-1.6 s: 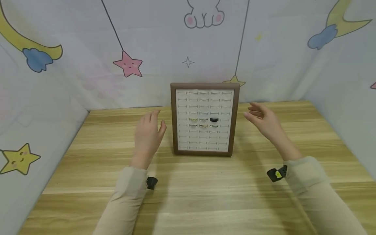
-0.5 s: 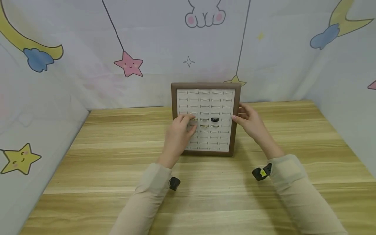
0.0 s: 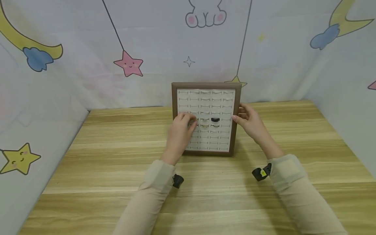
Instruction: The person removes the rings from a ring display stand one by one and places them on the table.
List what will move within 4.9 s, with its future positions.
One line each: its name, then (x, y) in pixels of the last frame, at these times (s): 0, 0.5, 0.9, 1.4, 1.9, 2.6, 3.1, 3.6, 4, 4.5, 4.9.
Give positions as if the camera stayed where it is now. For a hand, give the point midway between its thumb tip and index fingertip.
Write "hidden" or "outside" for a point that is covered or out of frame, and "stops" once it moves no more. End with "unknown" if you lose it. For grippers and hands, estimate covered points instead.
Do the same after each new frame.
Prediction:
thin gold ring: (195, 120) (196, 120) (196, 121) (164, 113) (147, 129) (144, 140) stops
left hand: (193, 121) (193, 122) (192, 123) (162, 114) (146, 128) (142, 138) (142, 139) (151, 126) (173, 120) (191, 127) (192, 128)

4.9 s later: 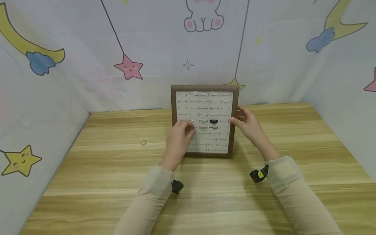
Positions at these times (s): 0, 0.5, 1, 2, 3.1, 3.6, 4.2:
silver ring: (194, 128) (194, 128) (191, 128) (138, 133) (136, 143) stops
left hand: (191, 129) (192, 130) (189, 130) (137, 131) (134, 141) (137, 131) (174, 117)

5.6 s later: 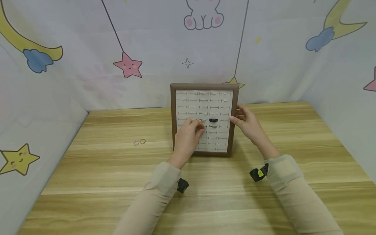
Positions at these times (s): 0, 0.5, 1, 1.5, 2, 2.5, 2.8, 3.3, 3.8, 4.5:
gold ring: (203, 127) (202, 127) (178, 120) (144, 128) (128, 141) (129, 146) stops
left hand: (201, 129) (199, 130) (175, 119) (143, 127) (128, 139) (128, 145) (128, 145) (129, 141) (148, 119) (195, 121)

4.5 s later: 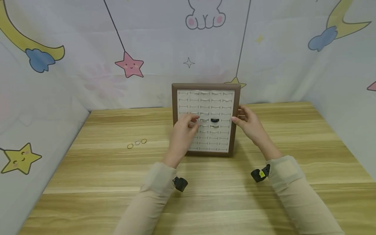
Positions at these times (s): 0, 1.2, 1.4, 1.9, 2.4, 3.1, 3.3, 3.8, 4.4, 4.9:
thin silver ring: (204, 121) (206, 121) (206, 121) (194, 122) (147, 122) (121, 144) (121, 147) (122, 150) (123, 150) hidden
left hand: (197, 121) (203, 123) (203, 124) (190, 123) (147, 120) (121, 141) (121, 145) (123, 149) (122, 147) (126, 130)

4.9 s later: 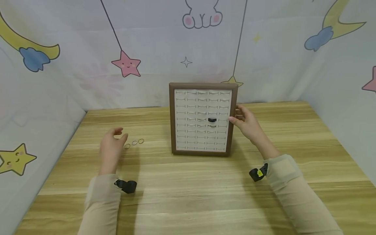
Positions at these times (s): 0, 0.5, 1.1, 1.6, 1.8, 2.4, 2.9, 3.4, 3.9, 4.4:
black ring: (212, 120) (212, 120) (212, 120) (212, 120) (212, 120) (213, 120) (214, 121) (213, 122) (186, 116) (139, 126)
left hand: (123, 130) (146, 108) (193, 113) (207, 121) (209, 122) (210, 122) (210, 123) (209, 126) (185, 115) (139, 124)

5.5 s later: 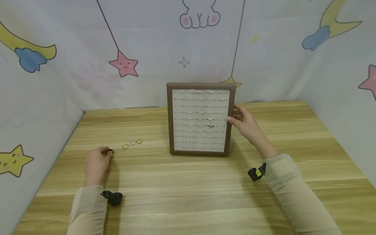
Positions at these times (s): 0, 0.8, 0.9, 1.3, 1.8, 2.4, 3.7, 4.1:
left hand: (109, 151) (109, 146) (111, 143) (127, 128) (160, 117) (197, 125) (208, 129) (208, 131)

